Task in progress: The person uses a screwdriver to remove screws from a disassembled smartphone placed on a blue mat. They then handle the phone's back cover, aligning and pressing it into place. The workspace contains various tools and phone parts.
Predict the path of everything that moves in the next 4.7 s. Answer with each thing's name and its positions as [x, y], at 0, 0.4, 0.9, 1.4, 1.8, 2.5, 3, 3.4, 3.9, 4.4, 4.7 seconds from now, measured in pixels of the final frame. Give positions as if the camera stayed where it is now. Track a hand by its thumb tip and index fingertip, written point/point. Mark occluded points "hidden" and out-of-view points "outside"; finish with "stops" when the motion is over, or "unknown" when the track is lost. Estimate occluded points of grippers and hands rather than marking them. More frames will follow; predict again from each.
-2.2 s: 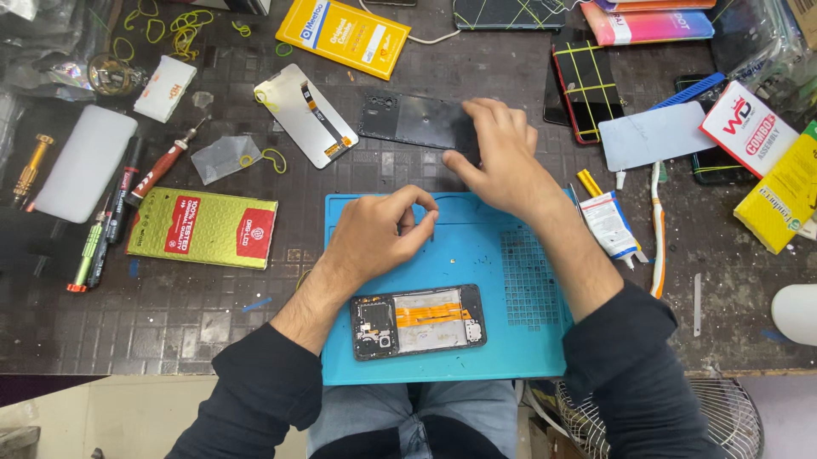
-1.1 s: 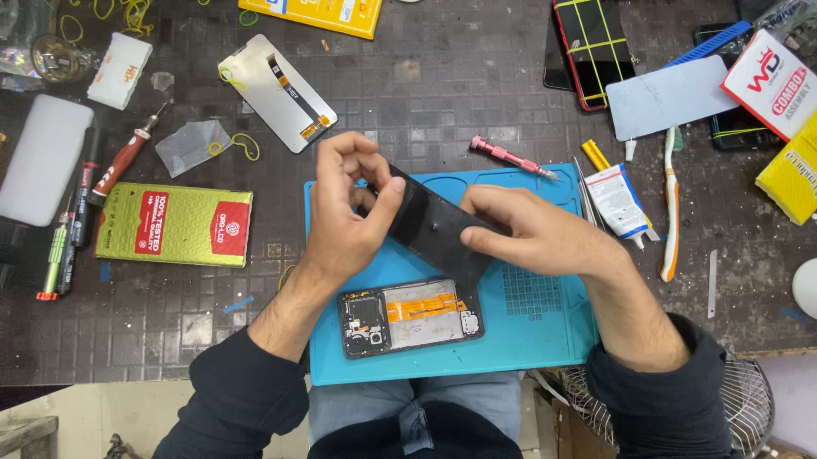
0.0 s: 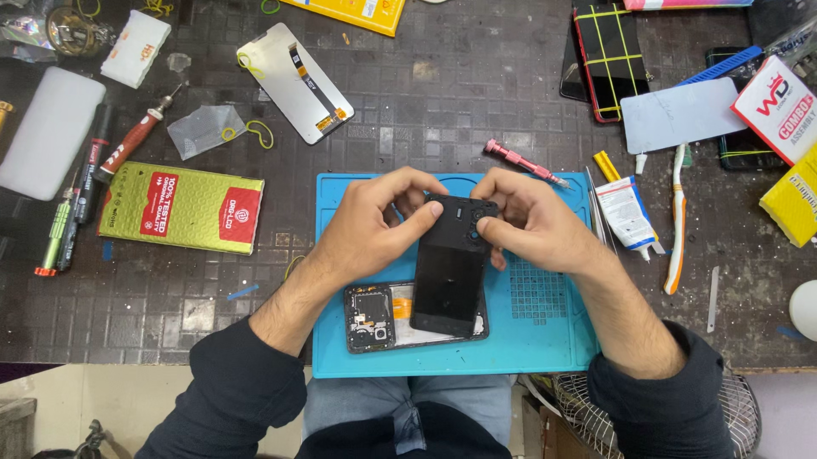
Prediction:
black phone back cover: [452, 265] [463, 270] [464, 274] [468, 269] [469, 273] [480, 265] [466, 283] [475, 285] [473, 279] [477, 277] [481, 290]
left hand: [437, 212]/[439, 200] [433, 210]/[433, 203] [430, 212]/[430, 203] [402, 368]/[377, 372] [311, 407]/[302, 405] outside [260, 442]/[241, 447] unknown
right hand: [479, 225]/[474, 217] [481, 224]/[476, 217] [480, 224]/[477, 218] [484, 220]/[478, 212] [485, 225]/[476, 218] [497, 223]/[486, 213] [481, 236]/[475, 226] [486, 236]/[479, 228] [487, 235]/[484, 226] [491, 228]/[488, 218] [500, 246]/[504, 238]

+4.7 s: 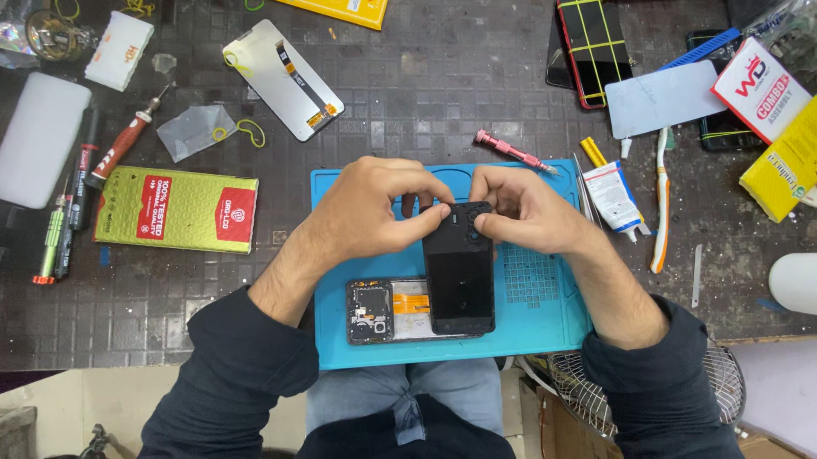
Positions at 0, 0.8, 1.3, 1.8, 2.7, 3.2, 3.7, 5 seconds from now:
black phone back cover: [460, 268] [469, 278] [468, 295] [471, 296] [477, 300] [494, 295] [486, 298] [498, 298]
left hand: [443, 210]/[445, 202] [437, 223]/[434, 222] [429, 250]/[423, 243] [425, 245]/[421, 240] [433, 252]/[429, 247] [428, 245]/[428, 242] [440, 256]/[434, 247] [436, 251]/[434, 248]
right hand: [477, 225]/[481, 217] [481, 236]/[488, 226] [471, 255]/[480, 246] [468, 252]/[480, 242] [466, 257]/[474, 252] stops

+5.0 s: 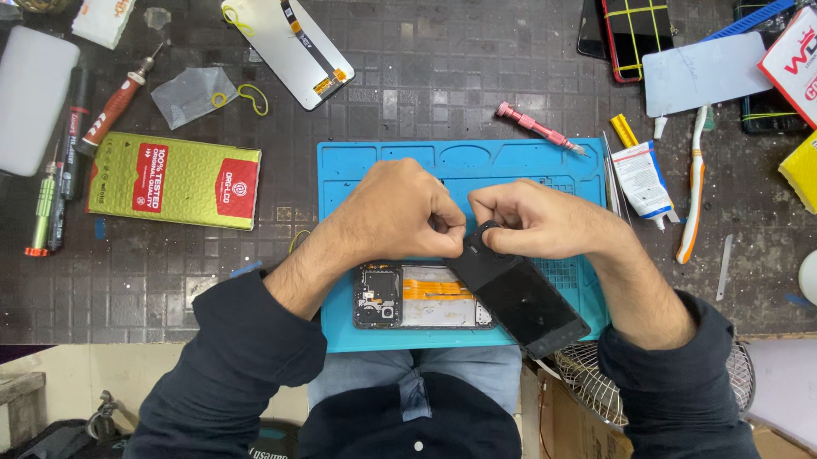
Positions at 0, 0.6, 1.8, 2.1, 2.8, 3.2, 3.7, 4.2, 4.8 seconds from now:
black phone back cover: [518, 289] [514, 289] [519, 289] [515, 288] [520, 289] [524, 290] [527, 289] [520, 287] [473, 255]
left hand: [454, 237]/[451, 233] [456, 244]/[452, 234] [448, 237]/[449, 232] [459, 240]/[454, 230] [451, 245]/[447, 240] [452, 246]/[446, 243] [454, 245]/[449, 241] [454, 242]/[447, 239] [469, 217]/[455, 204]
right hand: [486, 243]/[497, 241] [485, 240]/[492, 241] [485, 240]/[495, 238] [484, 240]/[490, 241] [486, 241]/[489, 240] [487, 241]/[495, 242] [490, 241]/[494, 242] [488, 240]/[493, 241] [496, 199]/[498, 199]

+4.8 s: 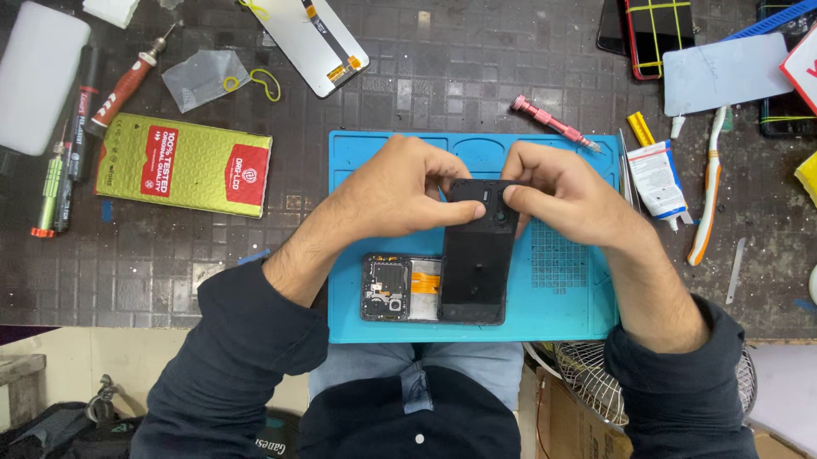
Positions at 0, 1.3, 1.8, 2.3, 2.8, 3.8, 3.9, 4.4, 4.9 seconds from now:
black phone back cover: [477, 251] [478, 268] [479, 265] [482, 268] [477, 267] [482, 262] [492, 266] [501, 256] [526, 273]
left hand: [476, 212]/[462, 198] [480, 228]/[461, 218] [480, 229]/[473, 210] [485, 229]/[471, 213] [481, 229]/[458, 216] [487, 226]/[473, 212] [492, 230]/[483, 218] [506, 214]/[492, 220] [493, 209]/[488, 204]
right hand: [504, 195]/[506, 195] [496, 200]/[503, 190] [511, 180]/[512, 169] [498, 203]/[504, 192] [497, 204]/[502, 190] [560, 191]/[571, 212] [633, 192]/[624, 216] [518, 208]/[523, 217] [524, 224]/[550, 223]

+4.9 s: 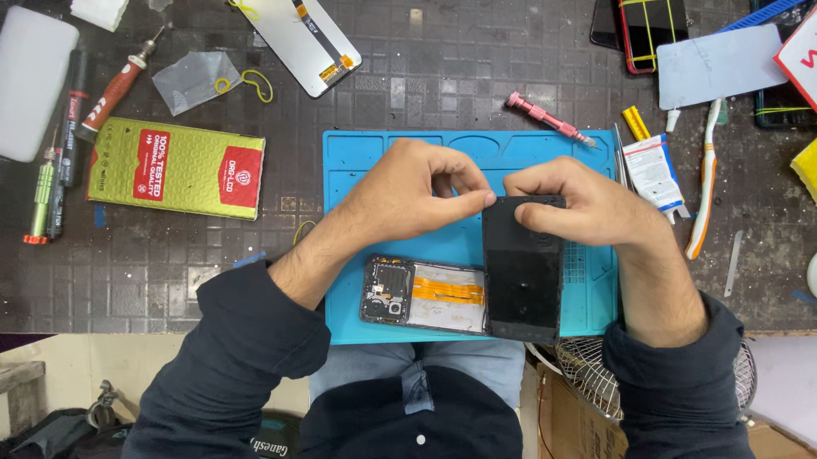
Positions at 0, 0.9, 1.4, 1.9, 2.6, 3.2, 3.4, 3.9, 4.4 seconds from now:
black phone back cover: [523, 268] [526, 275] [528, 278] [533, 277] stops
left hand: [488, 204]/[484, 199] [476, 221]/[471, 215] [483, 228]/[479, 222] [481, 226]/[481, 219] [484, 231]/[482, 225] [484, 225]/[483, 221] [484, 227]/[487, 220] [483, 235]/[477, 231] [479, 235]/[472, 232]
right hand: [521, 218]/[547, 217] [513, 229]/[524, 233] [508, 233]/[505, 238] [510, 234]/[499, 236] [511, 234]/[500, 236] [515, 236]/[499, 236] [516, 236]/[511, 239] [511, 236]/[500, 236] [509, 236]/[509, 239]

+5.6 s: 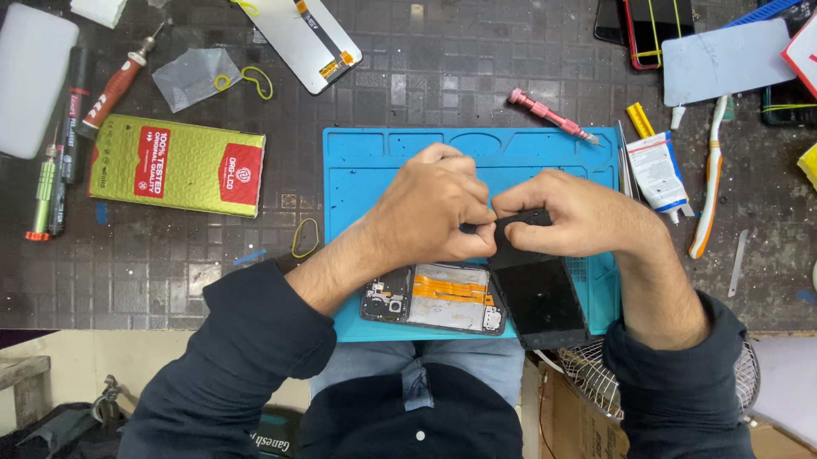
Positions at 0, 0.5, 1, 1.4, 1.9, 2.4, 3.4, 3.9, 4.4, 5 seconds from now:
black phone back cover: [536, 279] [537, 276] [534, 277] [537, 279] [538, 278] [531, 278] [519, 277] [532, 269] [525, 267] [524, 269]
left hand: [487, 234]/[479, 230] [484, 196]/[478, 197] [494, 221]/[489, 214] [490, 223]/[484, 219] [489, 217]/[482, 220] [483, 210]/[477, 213] [489, 213]/[482, 212] [483, 211]/[476, 212] [485, 189]/[470, 188] [494, 197]/[478, 172]
right hand: [512, 234]/[514, 239] [520, 231]/[523, 230] [521, 230]/[526, 234] [516, 234]/[511, 235] [516, 233]/[517, 238] [519, 230]/[527, 234] [517, 228]/[522, 227] stops

